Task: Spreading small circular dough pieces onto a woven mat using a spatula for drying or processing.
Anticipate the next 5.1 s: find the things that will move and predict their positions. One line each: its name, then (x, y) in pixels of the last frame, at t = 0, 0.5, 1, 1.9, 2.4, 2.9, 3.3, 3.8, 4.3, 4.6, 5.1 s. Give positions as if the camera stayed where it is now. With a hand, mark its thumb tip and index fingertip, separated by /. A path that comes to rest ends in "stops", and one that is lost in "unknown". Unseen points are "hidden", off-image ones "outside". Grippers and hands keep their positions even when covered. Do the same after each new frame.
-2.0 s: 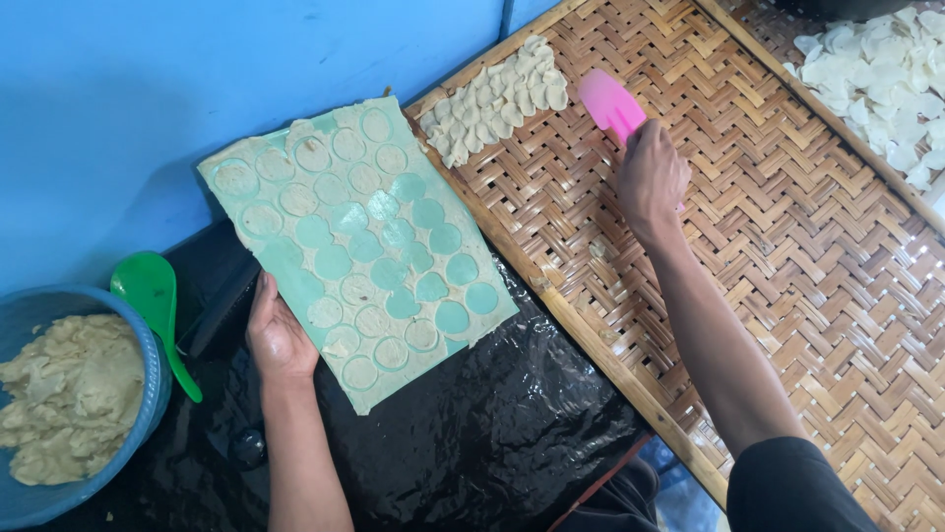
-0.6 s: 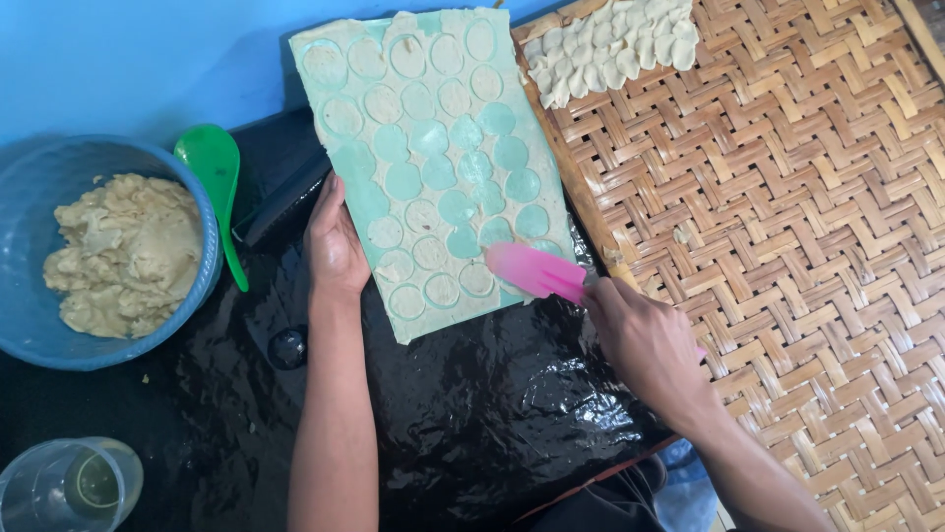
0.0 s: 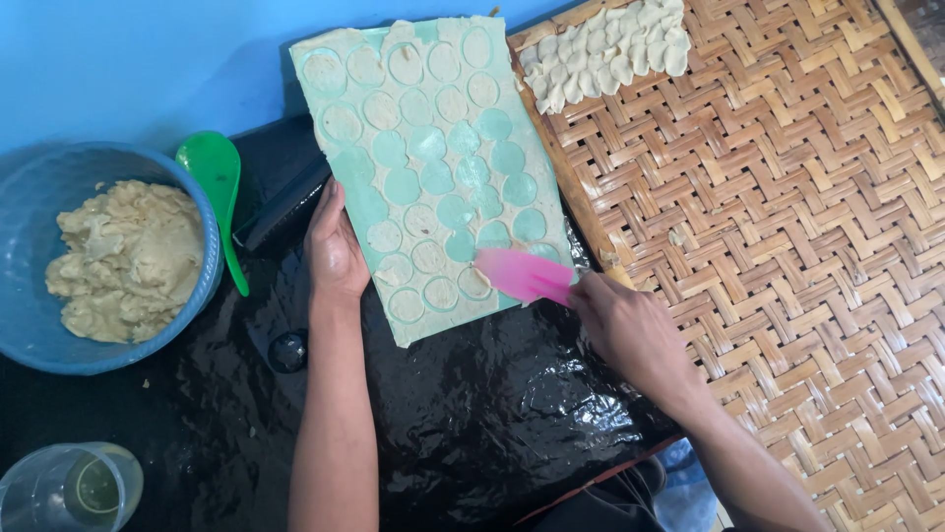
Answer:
pink spatula: (534, 276) (525, 282) (620, 150) (625, 128) (513, 280) (506, 281) (508, 282) (499, 288) (527, 246) (628, 141) (633, 127)
round dough piece: (475, 282) (467, 284) (570, 122) (556, 117) stops
round dough piece: (442, 294) (442, 294) (442, 294) (442, 294) (442, 294) (442, 294) (442, 294) (442, 294) (463, 235) (577, 114) (578, 104)
right hand: (576, 302)/(587, 294) (569, 301)/(572, 306) (642, 187)/(646, 194) (642, 168)/(653, 176) (560, 301)/(566, 293) (546, 307)/(556, 301) (546, 307)/(559, 302) (541, 307)/(548, 301) (575, 276)/(573, 279) (650, 180)/(654, 184) (656, 164)/(662, 166)

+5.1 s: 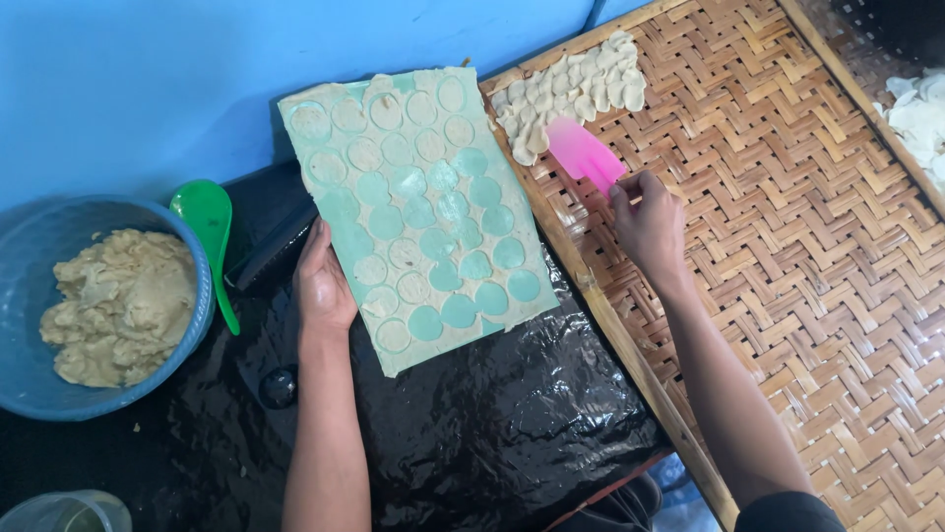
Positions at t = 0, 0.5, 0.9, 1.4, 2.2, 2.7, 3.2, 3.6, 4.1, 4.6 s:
pink spatula: (591, 157) (604, 153) (460, 302) (447, 312) (446, 315) (449, 321) (591, 174) (602, 148) (613, 151) (602, 151)
round dough piece: (393, 335) (393, 335) (393, 335) (393, 335) (393, 335) (388, 334) (552, 154) (561, 132) stops
right hand: (615, 188)/(621, 190) (626, 189)/(636, 196) (504, 321)/(515, 315) (489, 330)/(498, 325) (486, 329)/(497, 323) (495, 333)/(499, 335) (617, 211)/(621, 214) (627, 181)/(631, 185) (633, 183)/(643, 188) (631, 187)/(640, 191)

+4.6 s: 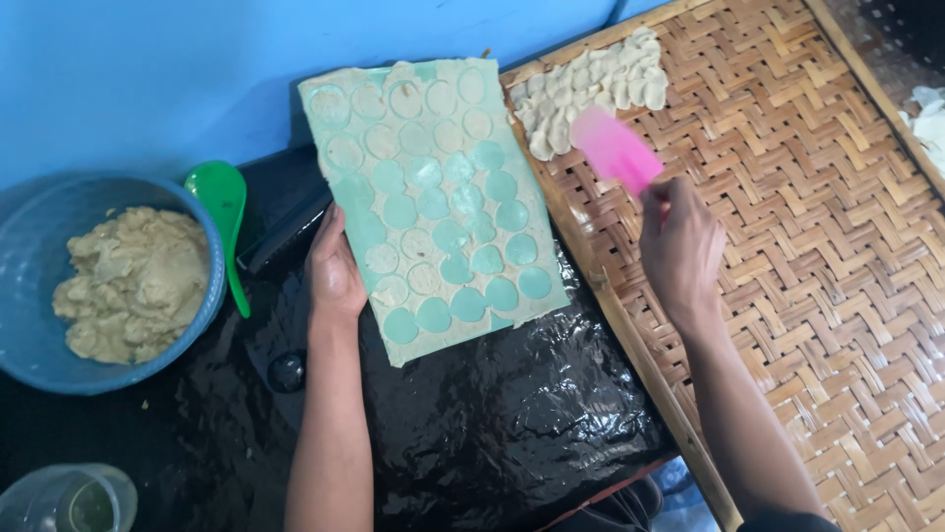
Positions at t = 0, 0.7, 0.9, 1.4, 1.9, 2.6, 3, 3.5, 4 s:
pink spatula: (622, 152) (459, 284) (455, 285) (450, 289) (454, 289) (528, 241) (553, 264) (581, 267) (580, 265)
round dough piece: (391, 291) (391, 291) (391, 291) (391, 291) (398, 289) (478, 216) (499, 248) (530, 245) (535, 241)
left hand: (335, 208)/(356, 184) (337, 211)/(357, 185) (337, 211)/(357, 186) (338, 212)/(357, 186) (338, 209)/(358, 184) (338, 208)/(358, 183) (340, 208)/(362, 184) (418, 235)/(401, 215) (503, 268)/(499, 264)
right hand: (650, 191)/(659, 195) (497, 307)/(511, 305) (493, 308)/(504, 305) (489, 309)/(497, 304) (500, 307)/(502, 313) (574, 274)/(568, 278) (597, 296)/(593, 298) (618, 300)/(616, 308) (621, 300)/(616, 305)

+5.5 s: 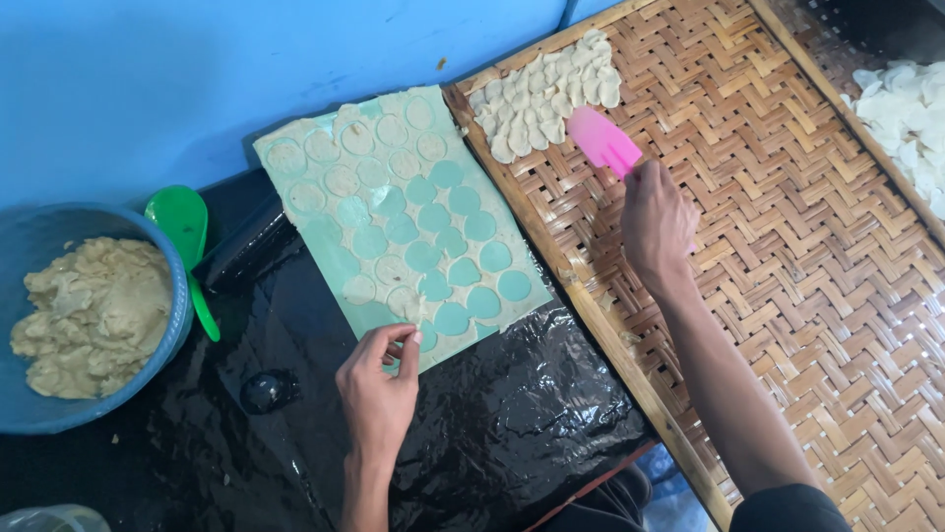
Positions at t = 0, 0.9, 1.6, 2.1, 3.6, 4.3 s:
pink spatula: (608, 145) (456, 322) (467, 295) (463, 281) (467, 305) (497, 286)
left hand: (417, 335)/(410, 328) (361, 361)/(355, 342) (314, 268)/(320, 267) stops
right hand: (632, 175)/(642, 185) (498, 344)/(504, 336) (515, 325)/(519, 313) (518, 297)/(508, 281) (541, 305)/(509, 288) (557, 296)/(544, 281)

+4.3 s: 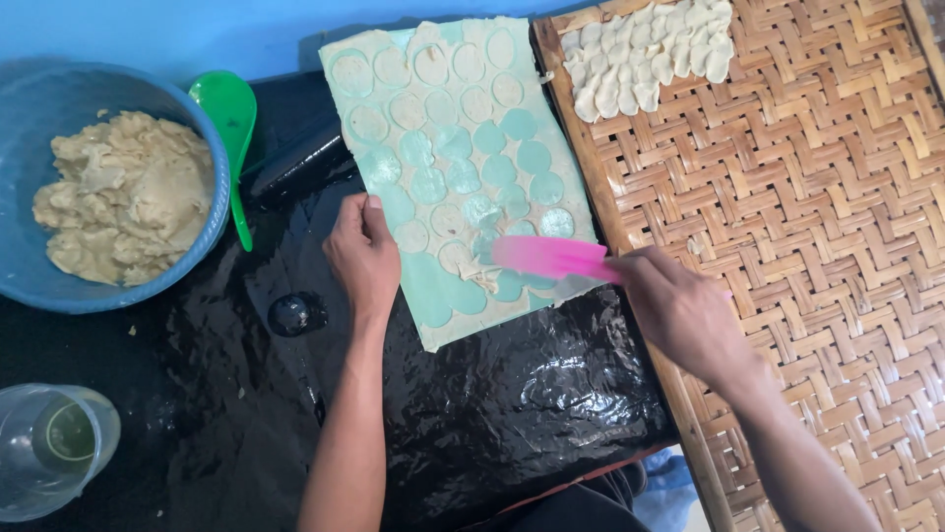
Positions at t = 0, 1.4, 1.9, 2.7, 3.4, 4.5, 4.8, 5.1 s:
pink spatula: (561, 259) (517, 250) (547, 272) (512, 270) (726, 129) (568, 225) (534, 241) (527, 253)
mint green board with dough circles: (462, 176) (465, 179) (467, 178) (464, 179) (481, 182) stops
round dough piece: (456, 259) (456, 259) (456, 259) (448, 267) (697, 91) (681, 95) stops
left hand: (373, 198)/(377, 204) (378, 200)/(381, 204) (377, 199)/(380, 204) (376, 200)/(379, 205) (381, 198)/(385, 204) (373, 169)/(385, 175) (371, 174)/(382, 186) (372, 171)/(385, 187)
right hand: (624, 284)/(615, 265) (585, 300)/(564, 266) (601, 310)/(596, 292) (564, 288)/(557, 284) (736, 178)/(744, 173) (602, 266)/(608, 252) (571, 278)/(576, 270) (566, 287)/(578, 284)

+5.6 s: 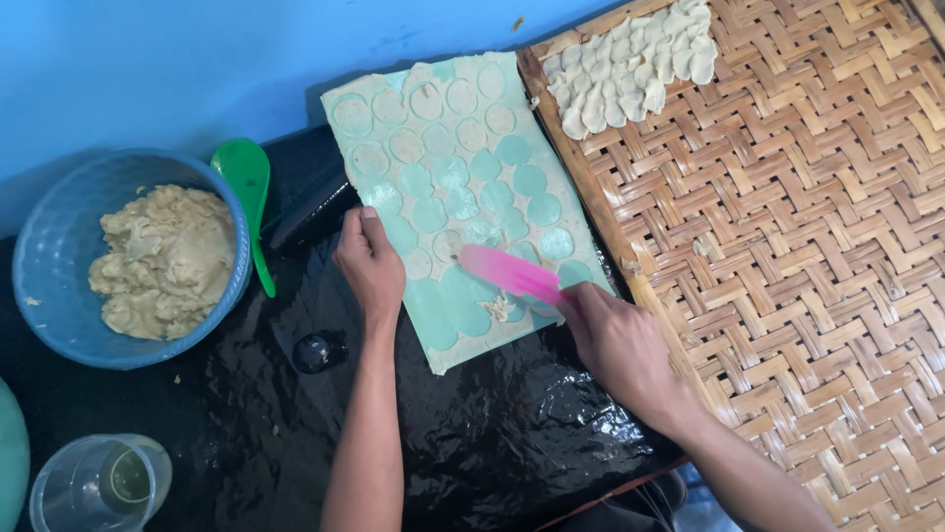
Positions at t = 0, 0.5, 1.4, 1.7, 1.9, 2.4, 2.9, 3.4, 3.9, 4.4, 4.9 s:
pink spatula: (518, 275) (542, 229) (541, 228) (520, 247) (516, 244) (503, 250) (505, 256) (498, 268) (533, 255) (507, 253) (682, 159)
round dough piece: (447, 245) (447, 245) (447, 245) (447, 245) (447, 245) (447, 245) (447, 245) (447, 245) (447, 245) (444, 250) (640, 127)
right hand: (561, 307)/(574, 303) (575, 266)/(590, 264) (574, 267)/(591, 266) (557, 279)/(572, 276) (556, 271)/(567, 270) (543, 273)/(549, 270) (549, 287)/(560, 275) (544, 291)/(548, 278) (573, 279)/(587, 274) (548, 276)/(551, 282) (705, 204)/(705, 207)

